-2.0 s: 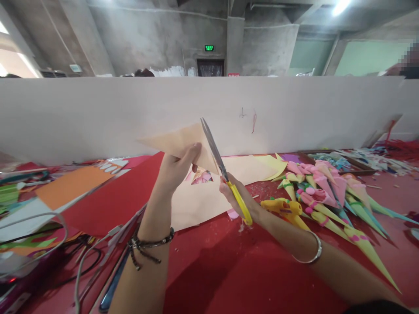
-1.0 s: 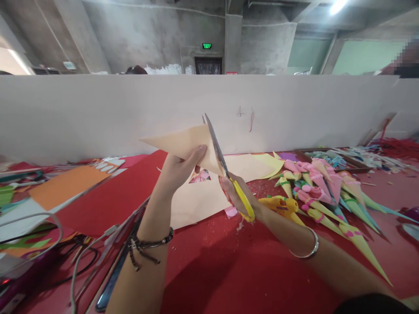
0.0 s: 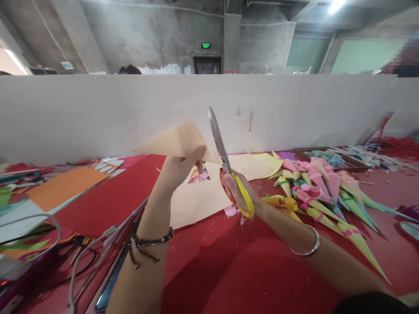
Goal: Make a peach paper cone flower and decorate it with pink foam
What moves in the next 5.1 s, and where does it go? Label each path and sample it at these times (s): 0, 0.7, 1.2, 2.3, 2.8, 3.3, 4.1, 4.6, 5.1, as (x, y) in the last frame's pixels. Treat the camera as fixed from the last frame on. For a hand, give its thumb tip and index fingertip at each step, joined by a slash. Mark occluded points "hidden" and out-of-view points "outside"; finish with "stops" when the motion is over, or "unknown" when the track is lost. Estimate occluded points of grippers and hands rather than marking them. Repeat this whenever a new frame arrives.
yellow and red handled scissors: (229, 171) (219, 181) (218, 182) (221, 179) stops
folded peach paper piece: (180, 143) (144, 122) (123, 119) (148, 124) (149, 121) (149, 123) (155, 122) (161, 122) (164, 124)
left hand: (203, 148)/(197, 167) (179, 135)/(180, 143) (169, 133)/(170, 136) (190, 135)/(188, 140) (187, 138)/(187, 140) (188, 137)/(188, 140) (191, 139)/(192, 142) (197, 141)/(196, 147) (196, 142)/(194, 143)
right hand: (222, 174)/(226, 188) (212, 188)/(219, 190) (210, 193)/(220, 193) (214, 185)/(222, 190) (216, 185)/(220, 192) (216, 185)/(219, 194) (216, 184)/(220, 191) (217, 182)/(224, 193) (217, 181)/(225, 193)

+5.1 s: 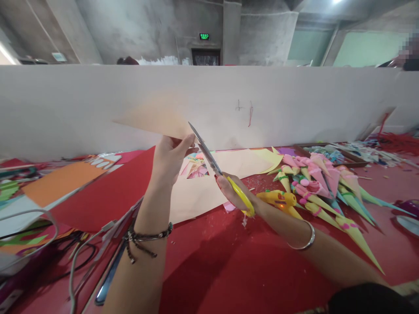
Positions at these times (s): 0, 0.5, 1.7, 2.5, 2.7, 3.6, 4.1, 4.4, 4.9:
yellow and red handled scissors: (221, 174) (221, 175) (246, 146) (254, 162) (255, 165) (260, 167) stops
folded peach paper piece: (160, 117) (162, 123) hidden hidden hidden (223, 204) (239, 209) (243, 211) (236, 233)
right hand: (216, 176)/(224, 189) (215, 178)/(225, 189) (240, 147)/(249, 162) unknown

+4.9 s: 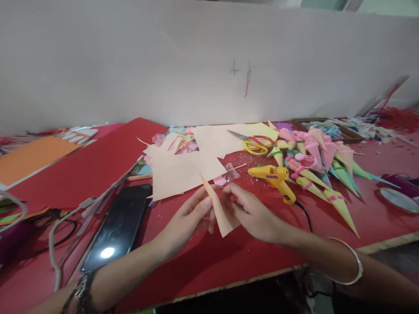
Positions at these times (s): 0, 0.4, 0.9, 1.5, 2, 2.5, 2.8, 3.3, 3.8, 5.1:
folded peach paper piece: (220, 209) (216, 218) (212, 225) (230, 240) (234, 243) (231, 225) (231, 223) (229, 224) (231, 222) (225, 221)
left hand: (214, 197)/(223, 191) (204, 187)/(222, 193) (218, 197)/(213, 213) (224, 280)/(231, 246) (216, 256)/(228, 243) (219, 239)/(220, 243) (216, 230)/(207, 245) (213, 230)/(208, 244) unknown
right hand: (226, 204)/(225, 207) (222, 209)/(222, 210) (226, 232)/(210, 230) (242, 245)/(236, 243) (250, 239)/(239, 237) (250, 231)/(249, 238) (244, 221)/(257, 232) (242, 219)/(256, 228) (244, 216)/(255, 227) (221, 247)/(210, 244)

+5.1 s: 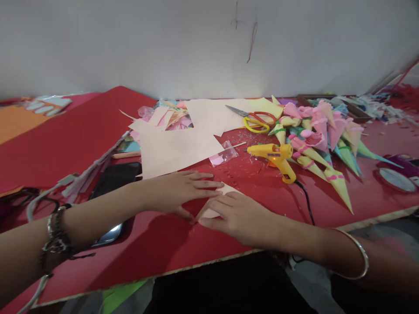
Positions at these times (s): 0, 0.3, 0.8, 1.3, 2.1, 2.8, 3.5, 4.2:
folded peach paper piece: (219, 201) (220, 205) (226, 204) (223, 205) (223, 181) (211, 170) (216, 164) (211, 130)
left hand: (194, 223)/(221, 195) (197, 222)/(222, 195) (197, 221)/(224, 194) (197, 227)/(224, 193) (216, 171)/(211, 186) (200, 162)/(198, 166) (171, 141)/(173, 152) (201, 152)/(191, 170)
right hand: (215, 225)/(203, 222) (233, 219)/(221, 219) (278, 214)/(253, 211) (243, 213)/(234, 202) (236, 166)/(236, 174) (222, 160)/(223, 166) (241, 146)/(251, 159) (233, 142)/(231, 137)

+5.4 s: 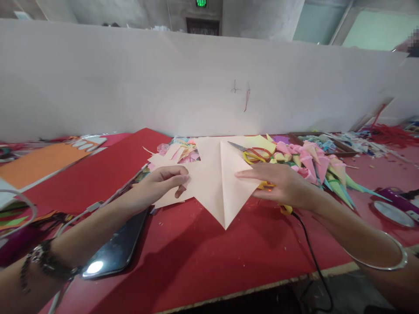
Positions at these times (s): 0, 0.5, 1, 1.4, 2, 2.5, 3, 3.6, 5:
folded peach paper piece: (223, 183) (233, 165) (223, 159) (227, 158) (228, 167) (230, 164) (229, 173) (215, 179) (223, 185)
left hand: (190, 177)/(179, 193) (204, 193)/(215, 194) (218, 168)/(220, 187) (222, 170)/(225, 183) (223, 177)/(224, 185) (225, 176)/(224, 185) (226, 195)/(225, 193) (226, 183)/(231, 192) (224, 191)/(207, 207)
right hand: (250, 193)/(235, 179) (259, 162)/(263, 169) (251, 166)/(256, 167) (237, 172)/(233, 179) (230, 180)/(224, 179) (229, 179)/(227, 182) (227, 185)/(222, 185) (224, 194)/(219, 194) (230, 183)/(236, 191)

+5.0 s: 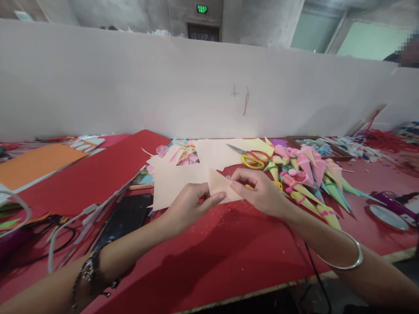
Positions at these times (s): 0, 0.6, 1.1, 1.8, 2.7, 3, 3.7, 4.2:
folded peach paper piece: (223, 188) (228, 186) (223, 206) (224, 254) (229, 257) (229, 258) (231, 265) (230, 259)
left hand: (224, 194)/(206, 209) (217, 191)/(205, 206) (213, 203)/(199, 218) (208, 244)/(205, 253) (215, 256)/(211, 265) (215, 253)/(210, 262) (217, 279)/(220, 265) (221, 282)/(221, 275)
right hand: (229, 186)/(236, 194) (231, 181)/(244, 196) (224, 235)/(219, 199) (219, 253)/(217, 255) (228, 250)/(228, 256) (230, 247)/(231, 248) outside/(221, 259) (234, 270)/(225, 272)

